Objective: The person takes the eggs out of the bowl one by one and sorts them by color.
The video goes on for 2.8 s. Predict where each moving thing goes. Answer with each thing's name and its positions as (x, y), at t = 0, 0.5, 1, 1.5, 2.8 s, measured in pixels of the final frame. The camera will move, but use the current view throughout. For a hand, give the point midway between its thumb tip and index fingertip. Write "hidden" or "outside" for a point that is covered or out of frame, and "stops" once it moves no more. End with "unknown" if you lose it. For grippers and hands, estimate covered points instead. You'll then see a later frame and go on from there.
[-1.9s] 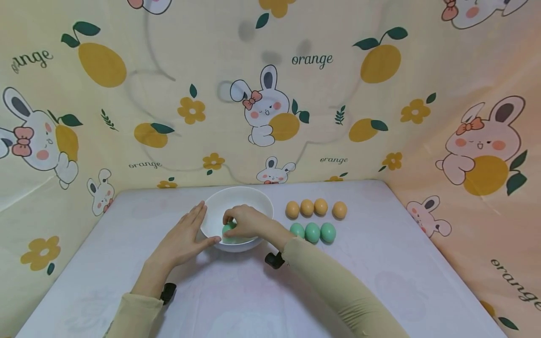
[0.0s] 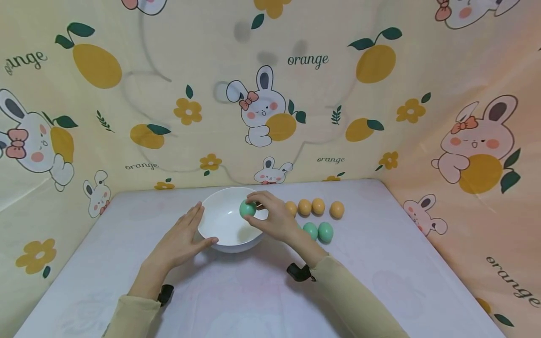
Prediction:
green egg: (247, 209) (270, 206) (296, 206) (323, 210) hidden
right hand: (251, 210) (275, 208) (301, 208) (328, 212) unknown

